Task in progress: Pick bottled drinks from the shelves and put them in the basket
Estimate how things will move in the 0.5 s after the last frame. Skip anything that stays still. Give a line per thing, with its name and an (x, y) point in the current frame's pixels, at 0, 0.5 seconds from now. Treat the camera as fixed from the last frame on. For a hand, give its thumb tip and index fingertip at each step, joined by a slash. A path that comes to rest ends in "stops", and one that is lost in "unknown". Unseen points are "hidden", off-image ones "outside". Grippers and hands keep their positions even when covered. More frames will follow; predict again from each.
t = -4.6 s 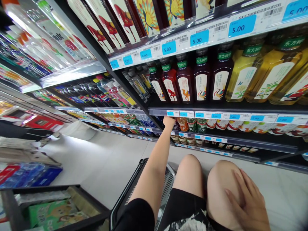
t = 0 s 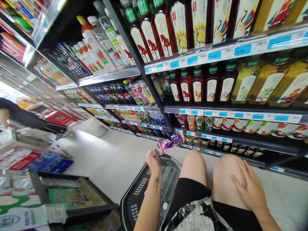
left hand: (151, 150)/(152, 154) (155, 144)/(155, 148)

